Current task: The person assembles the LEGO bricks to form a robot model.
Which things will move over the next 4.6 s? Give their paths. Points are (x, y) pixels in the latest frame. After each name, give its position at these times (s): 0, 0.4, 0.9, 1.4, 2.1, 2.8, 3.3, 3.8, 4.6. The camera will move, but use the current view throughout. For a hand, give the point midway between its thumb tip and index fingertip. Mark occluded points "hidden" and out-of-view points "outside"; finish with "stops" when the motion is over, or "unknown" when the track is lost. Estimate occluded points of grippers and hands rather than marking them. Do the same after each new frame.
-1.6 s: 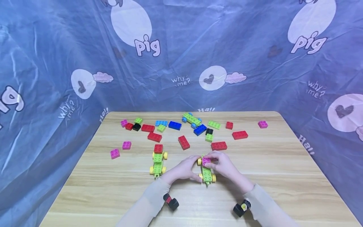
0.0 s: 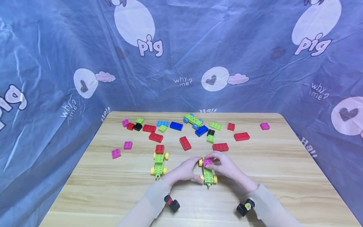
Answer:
right hand: (209, 164) (209, 163) (219, 149) (225, 136) (225, 127) (222, 128) (223, 129) (222, 130) (219, 130)

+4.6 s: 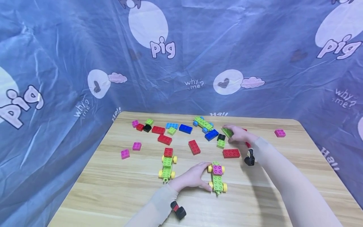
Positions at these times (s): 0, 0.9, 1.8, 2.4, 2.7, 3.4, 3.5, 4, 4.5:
long green brick: (227, 132) (230, 132) (226, 136) (222, 153) (221, 161) (219, 169) stops
right hand: (230, 135) (233, 132) (228, 135) (222, 153) (222, 161) (219, 169) stops

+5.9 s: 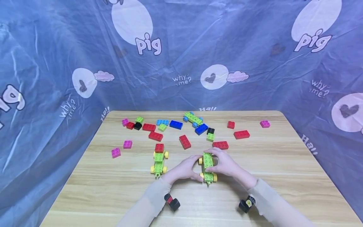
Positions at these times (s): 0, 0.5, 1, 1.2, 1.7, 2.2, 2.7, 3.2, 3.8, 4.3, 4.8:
right hand: (208, 162) (208, 162) (208, 162) (208, 162) (210, 161) (217, 154) (228, 139) (235, 127) stops

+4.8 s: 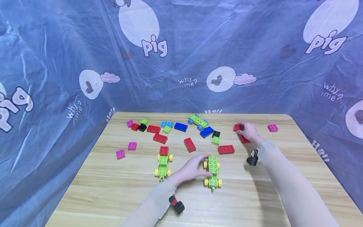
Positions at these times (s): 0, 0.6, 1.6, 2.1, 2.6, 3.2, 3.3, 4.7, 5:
red square brick: (237, 128) (236, 128) (218, 144) (216, 154) (215, 156) stops
right hand: (242, 128) (241, 128) (222, 145) (219, 156) (218, 158) stops

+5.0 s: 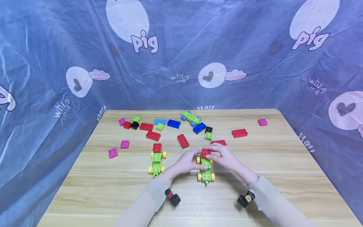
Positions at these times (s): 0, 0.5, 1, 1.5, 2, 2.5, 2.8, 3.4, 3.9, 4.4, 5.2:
green car base with yellow wheels: (206, 176) (206, 176) (206, 176) (206, 176) (206, 176) (206, 176) (206, 176) (206, 176) (206, 176) (207, 176) (223, 172)
long green brick: (206, 162) (206, 163) (206, 162) (207, 162) (207, 162) (206, 162) (206, 162) (206, 162) (207, 162) (208, 162) (224, 160)
red square brick: (206, 153) (206, 153) (206, 153) (206, 154) (206, 154) (206, 153) (206, 153) (205, 153) (206, 152) (207, 152) (224, 149)
left hand: (209, 161) (209, 161) (209, 161) (210, 161) (209, 161) (210, 161) (209, 161) (209, 161) (209, 161) (210, 163) (224, 164)
right hand: (209, 153) (208, 154) (209, 154) (209, 155) (209, 155) (209, 154) (209, 153) (210, 154) (209, 154) (211, 153) (229, 151)

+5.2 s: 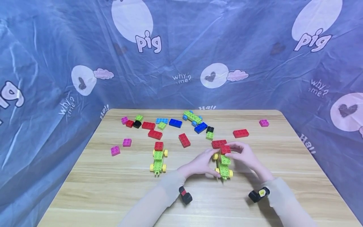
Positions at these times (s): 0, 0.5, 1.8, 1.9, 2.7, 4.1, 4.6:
green car base with yellow wheels: (224, 172) (234, 172) (238, 169) stops
long green brick: (225, 159) (234, 159) (238, 157) stops
red square brick: (225, 149) (234, 149) (237, 147) stops
left hand: (225, 163) (234, 164) (238, 162) (238, 162) (233, 158) (167, 115) (159, 118)
right hand: (230, 150) (238, 151) (242, 149) stops

